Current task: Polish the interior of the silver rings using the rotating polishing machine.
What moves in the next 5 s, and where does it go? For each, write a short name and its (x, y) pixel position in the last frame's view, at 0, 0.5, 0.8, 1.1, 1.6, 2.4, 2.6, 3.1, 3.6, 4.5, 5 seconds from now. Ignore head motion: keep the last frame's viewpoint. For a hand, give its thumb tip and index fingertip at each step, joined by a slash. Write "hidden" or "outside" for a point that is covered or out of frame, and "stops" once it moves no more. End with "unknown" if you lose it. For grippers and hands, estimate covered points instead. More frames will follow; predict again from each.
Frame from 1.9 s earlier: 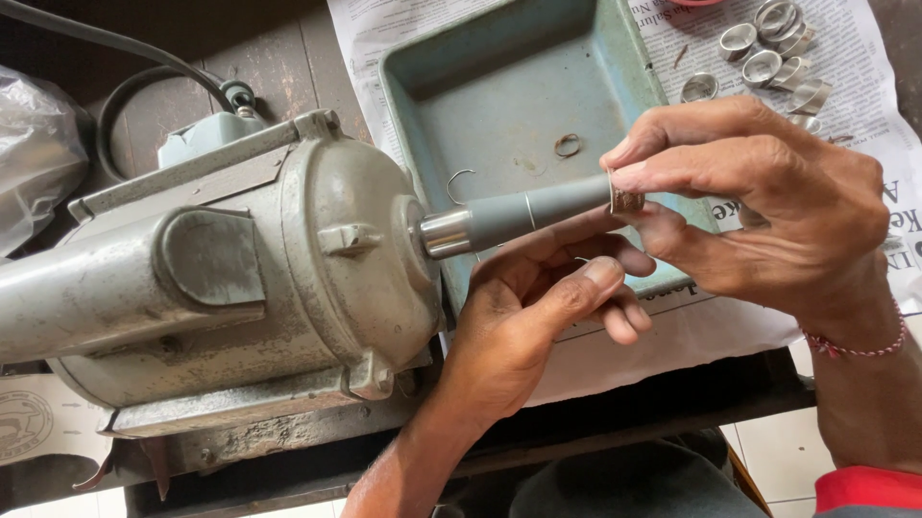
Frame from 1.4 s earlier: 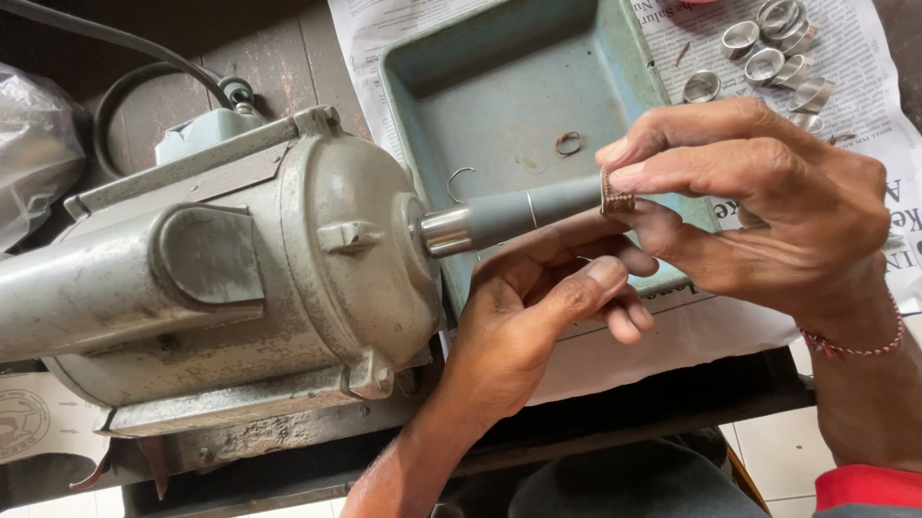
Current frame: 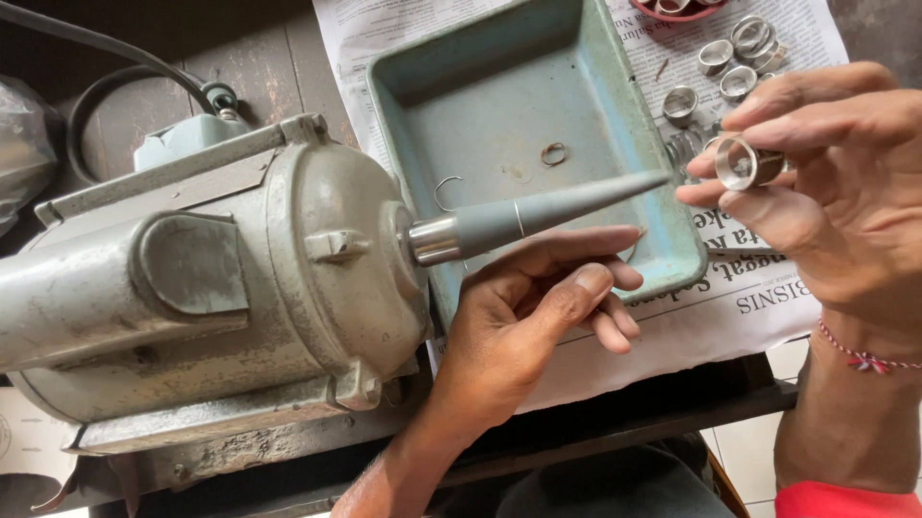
wide silver ring: (746, 163) (725, 160) (687, 176) (648, 196) (645, 198) (628, 198) (630, 206) (628, 206) (633, 213) stops
left hand: (597, 271)/(633, 239) (599, 274)/(636, 242) (599, 275)/(632, 241) (596, 275)/(628, 246) (594, 274)/(627, 249) (597, 274)/(629, 250) (597, 276)/(630, 254) (602, 276)/(631, 252) (602, 275)/(632, 251) (603, 276)/(636, 252) (604, 278)/(635, 261)
right hand: (724, 193)/(750, 140) (704, 196)/(742, 141) (658, 211)/(695, 154) (645, 224)/(657, 178) (643, 223)/(649, 186) (622, 209)/(650, 183) (621, 213)/(650, 185) (611, 210)/(654, 180) (627, 216)/(646, 191) (617, 210)/(653, 185) (619, 218)/(650, 189)

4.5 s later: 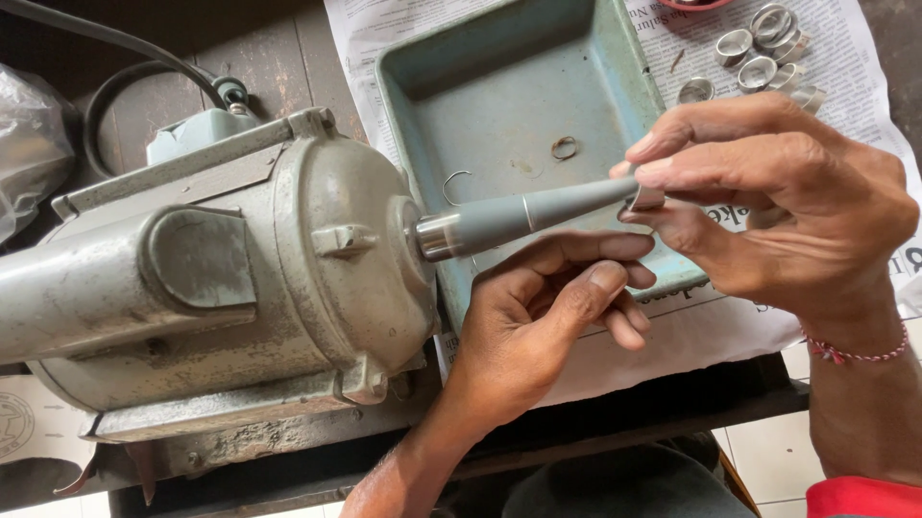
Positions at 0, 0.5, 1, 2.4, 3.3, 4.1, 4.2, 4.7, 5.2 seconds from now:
wide silver ring: (644, 196) (643, 202) (633, 207) (639, 207) (620, 204) (622, 207) (625, 206) (641, 201) (635, 200)
right hand: (627, 198)/(665, 172) (629, 206)/(661, 176) (622, 213)/(643, 181) (623, 209)/(651, 179) (613, 197)/(641, 182) (617, 195)/(645, 180) (617, 198)/(647, 176) (635, 215)/(657, 184) (629, 213)/(660, 180)

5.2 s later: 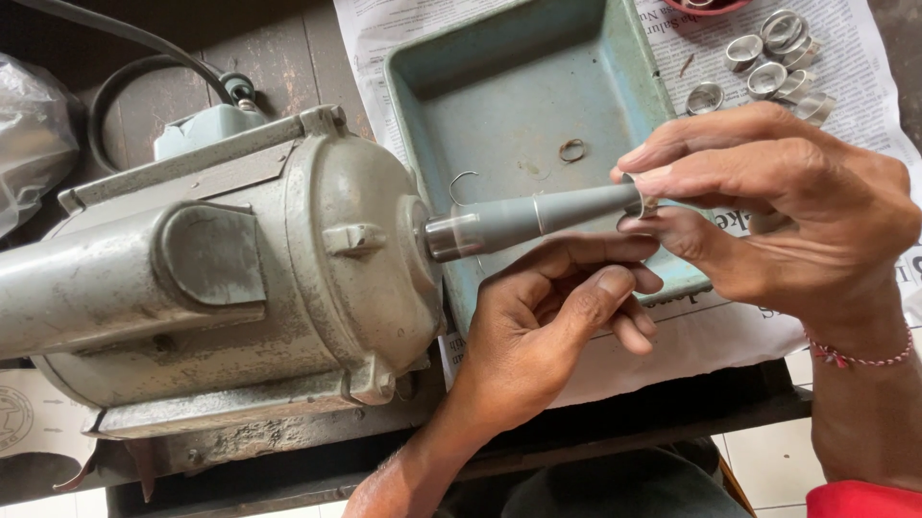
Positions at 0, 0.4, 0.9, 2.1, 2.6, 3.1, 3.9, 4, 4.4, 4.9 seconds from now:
wide silver ring: (640, 199) (635, 199) (635, 205) (631, 196) (686, 188) (671, 190) (641, 198) (641, 198) (636, 198) (641, 205)
left hand: (619, 270)/(648, 249) (622, 271)/(649, 255) (624, 273)/(653, 251) (624, 275)/(648, 265) (626, 275)/(658, 255) (618, 271)/(645, 235) (623, 278)/(650, 224) stops
right hand: (633, 212)/(664, 179) (637, 205)/(658, 181) (633, 214)/(658, 184) (627, 203)/(658, 175) (674, 208)/(715, 152) (657, 197)/(686, 161) (642, 200)/(661, 179) (642, 196)/(658, 181) (633, 191)/(649, 180) (637, 198)/(651, 189)

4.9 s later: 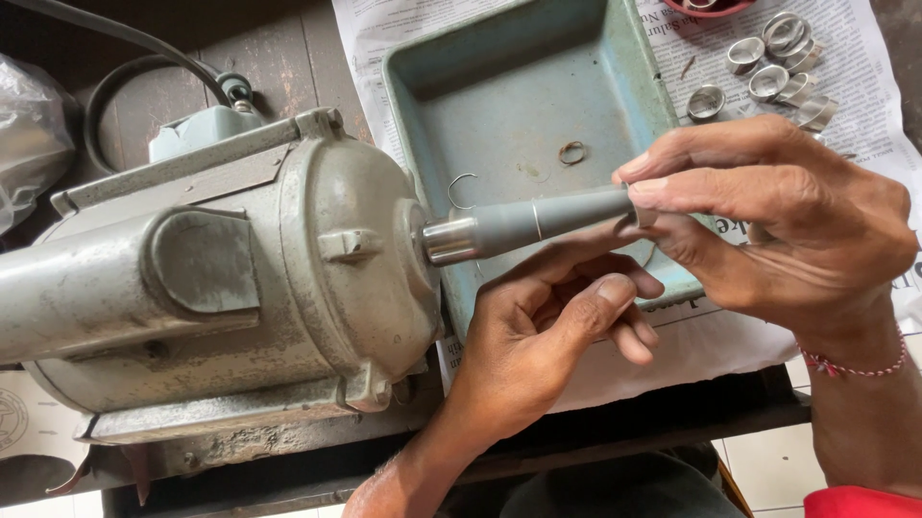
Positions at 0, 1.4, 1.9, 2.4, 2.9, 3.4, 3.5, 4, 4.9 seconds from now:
wide silver ring: (641, 209) (638, 201) (657, 198) (648, 203) (711, 176) (702, 180) (705, 171) (723, 150) (732, 174)
left hand: (622, 282)/(647, 228) (622, 280)/(644, 226) (623, 281)/(647, 233) (622, 283)/(647, 239) (621, 279)/(648, 229) (630, 283)/(655, 215) (630, 281)/(656, 220) (621, 279)/(653, 236) (622, 280)/(655, 245)
right hand: (637, 201)/(652, 193) (627, 200)/(655, 186) (643, 203)/(680, 180) (645, 216)/(675, 166) (691, 197)/(741, 146) (682, 208)/(737, 151) (684, 202)/(748, 146) (704, 170)/(754, 150) (710, 210)/(756, 150)

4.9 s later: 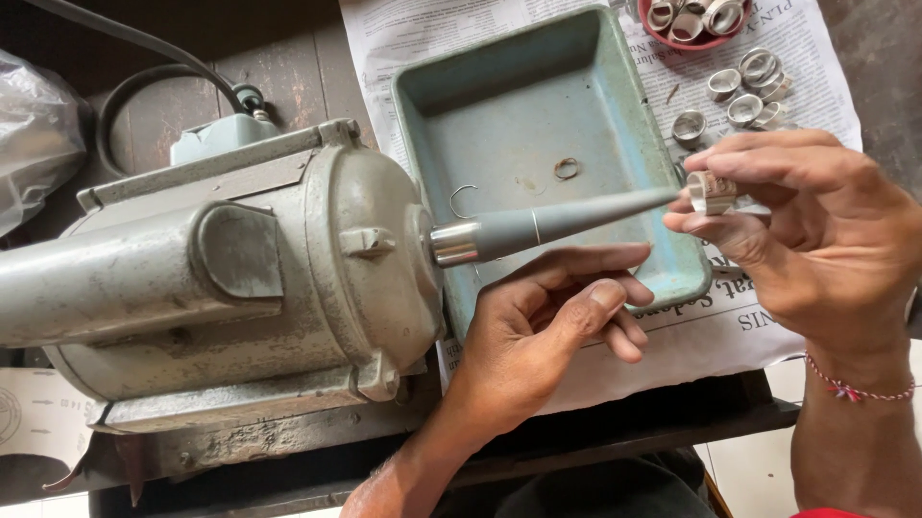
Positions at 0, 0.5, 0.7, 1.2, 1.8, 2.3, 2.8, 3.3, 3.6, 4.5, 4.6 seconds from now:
wide silver ring: (712, 191) (655, 206) (627, 211) (614, 222) stops
left hand: (612, 286)/(642, 255) (609, 284)/(638, 257) (603, 284)/(632, 250) (602, 288)/(618, 242) (604, 292)/(620, 248) (607, 289)/(622, 236) (610, 291)/(626, 237) (613, 292)/(628, 245) (611, 291)/(630, 249) (614, 294)/(627, 255) (614, 294)/(629, 257)
right hand: (693, 224)/(733, 170) (646, 225)/(660, 180) (617, 224)/(628, 186) (606, 232)/(614, 199) (609, 240)/(620, 196) (608, 243)/(615, 192) (613, 246)/(612, 187) (611, 248)/(608, 194) stops

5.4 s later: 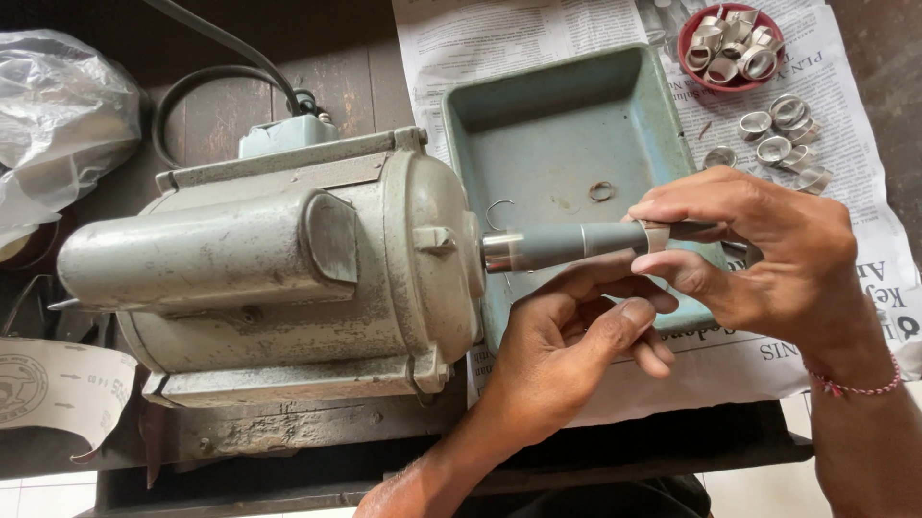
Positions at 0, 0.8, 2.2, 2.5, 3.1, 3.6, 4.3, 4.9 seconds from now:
left hand: (644, 302)/(661, 268) (642, 302)/(662, 278) (646, 307)/(666, 286) (646, 307)/(667, 286) (646, 308)/(667, 284) (647, 308)/(667, 281) (649, 309)/(668, 282) (652, 311)/(672, 289)
right hand: (644, 268)/(652, 212) (649, 259)/(659, 204) (641, 256)/(639, 208) (640, 257)/(639, 205) (630, 260)/(634, 216) (635, 250)/(637, 214) (637, 248)/(637, 217) (637, 257)/(640, 210)

